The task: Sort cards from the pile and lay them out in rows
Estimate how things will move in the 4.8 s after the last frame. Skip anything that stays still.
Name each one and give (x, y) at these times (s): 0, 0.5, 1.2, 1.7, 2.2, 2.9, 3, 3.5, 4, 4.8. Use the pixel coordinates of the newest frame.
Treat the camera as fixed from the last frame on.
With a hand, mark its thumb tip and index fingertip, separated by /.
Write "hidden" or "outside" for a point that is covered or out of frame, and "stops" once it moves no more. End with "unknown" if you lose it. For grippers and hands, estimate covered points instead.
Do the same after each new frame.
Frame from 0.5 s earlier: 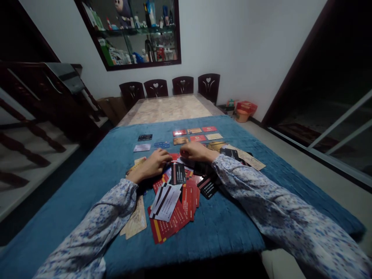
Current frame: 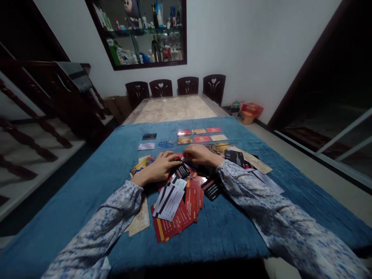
black card with white text: (183, 170) (181, 163) (178, 159) (177, 156) (178, 153) (180, 152) (179, 151) (180, 150) (179, 153) (167, 151)
left hand: (169, 169)/(183, 166) (176, 166)/(180, 161) (168, 161)/(176, 160) (167, 157)/(175, 152) (168, 157)/(176, 149) (169, 154)/(175, 146) (168, 154)/(175, 145) (172, 158)/(175, 144) (169, 159)/(174, 148) (158, 157)/(162, 148)
right hand: (186, 157)/(184, 159) (182, 169)/(182, 161) (187, 160)/(183, 161) (187, 156)/(183, 155) (186, 155)/(181, 147) (188, 157)/(181, 145) (188, 157)/(181, 145) (187, 156)/(183, 144) (186, 159)/(179, 146) (174, 156)/(174, 149)

